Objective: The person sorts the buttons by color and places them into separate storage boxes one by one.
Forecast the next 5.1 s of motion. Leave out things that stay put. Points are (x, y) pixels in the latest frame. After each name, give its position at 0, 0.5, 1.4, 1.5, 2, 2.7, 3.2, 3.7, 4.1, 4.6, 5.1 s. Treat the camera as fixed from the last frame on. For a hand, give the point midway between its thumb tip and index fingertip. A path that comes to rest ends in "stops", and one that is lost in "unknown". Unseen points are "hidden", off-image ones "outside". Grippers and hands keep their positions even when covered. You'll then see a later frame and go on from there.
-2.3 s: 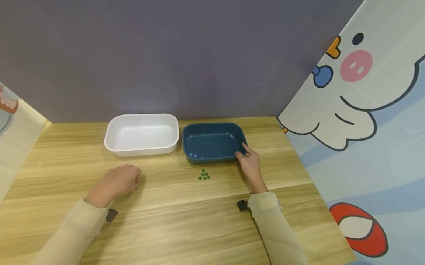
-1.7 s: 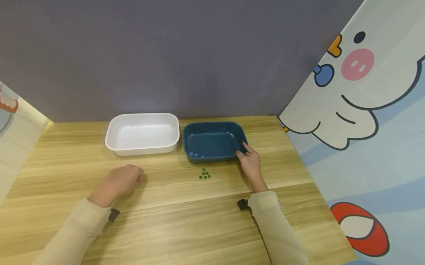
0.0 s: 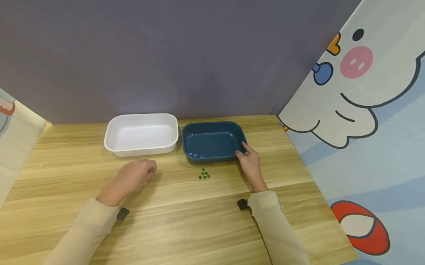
small blue button: hidden (165, 166) hidden hidden hidden hidden hidden hidden (196, 150) stops
left hand: (154, 174) (163, 168) (177, 161) (178, 160) (185, 154) (194, 146) (198, 139) (194, 139) (188, 141) (175, 148) (160, 156)

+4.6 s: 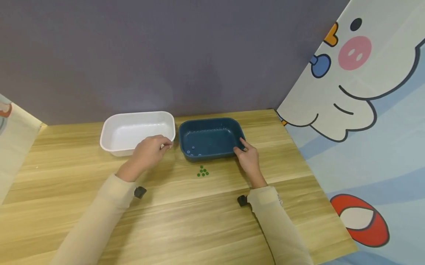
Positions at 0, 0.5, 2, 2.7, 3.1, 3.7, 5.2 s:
left hand: (171, 146) (157, 155) (127, 189) (126, 189) (125, 189) (134, 183) (163, 167)

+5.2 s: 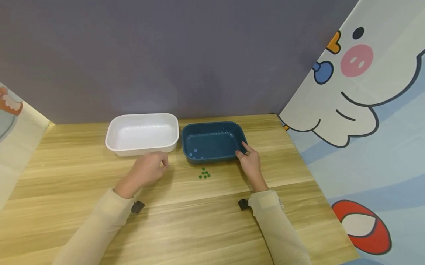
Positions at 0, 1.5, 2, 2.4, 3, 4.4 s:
small blue button: (167, 166) hidden (205, 148) stops
left hand: (166, 168) (197, 152) (200, 148) (198, 148) (193, 150) (191, 155)

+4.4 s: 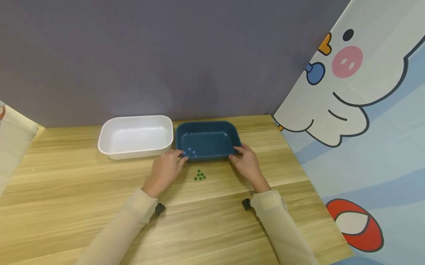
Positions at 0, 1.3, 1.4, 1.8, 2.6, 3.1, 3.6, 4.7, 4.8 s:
dark teal storage box: (209, 141) (204, 131) stops
left hand: (186, 157) (185, 146) (184, 145) (184, 143) (184, 144) (162, 148) (132, 152) (101, 142) (104, 141)
right hand: (234, 152) (229, 139) (228, 138) (228, 137) (230, 138) (234, 137) (231, 141) (198, 163) (198, 166)

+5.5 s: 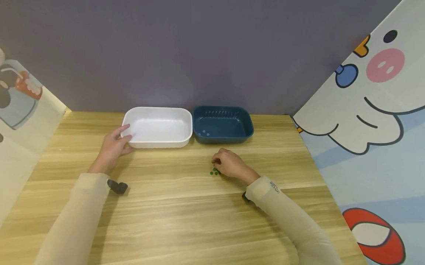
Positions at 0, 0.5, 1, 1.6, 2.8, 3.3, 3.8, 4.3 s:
white storage box: (157, 127) (155, 132) (154, 138) (154, 143) stops
small green button: hidden hidden hidden hidden (212, 151) (203, 151) (201, 152) hidden
left hand: (129, 130) (127, 136) (125, 143) (125, 148) stops
right hand: (215, 165) (216, 166) (216, 166) (218, 166) (213, 152) (204, 153) (202, 154) (194, 149)

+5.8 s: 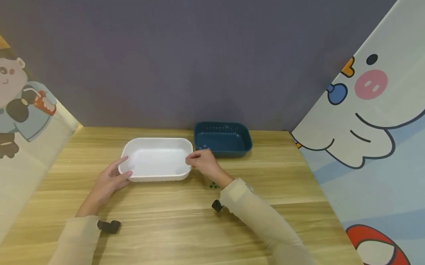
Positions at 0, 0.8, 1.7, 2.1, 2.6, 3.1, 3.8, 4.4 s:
right hand: (186, 161) (191, 160) (211, 175) (215, 181) (216, 183) (216, 184) (216, 184) (217, 176)

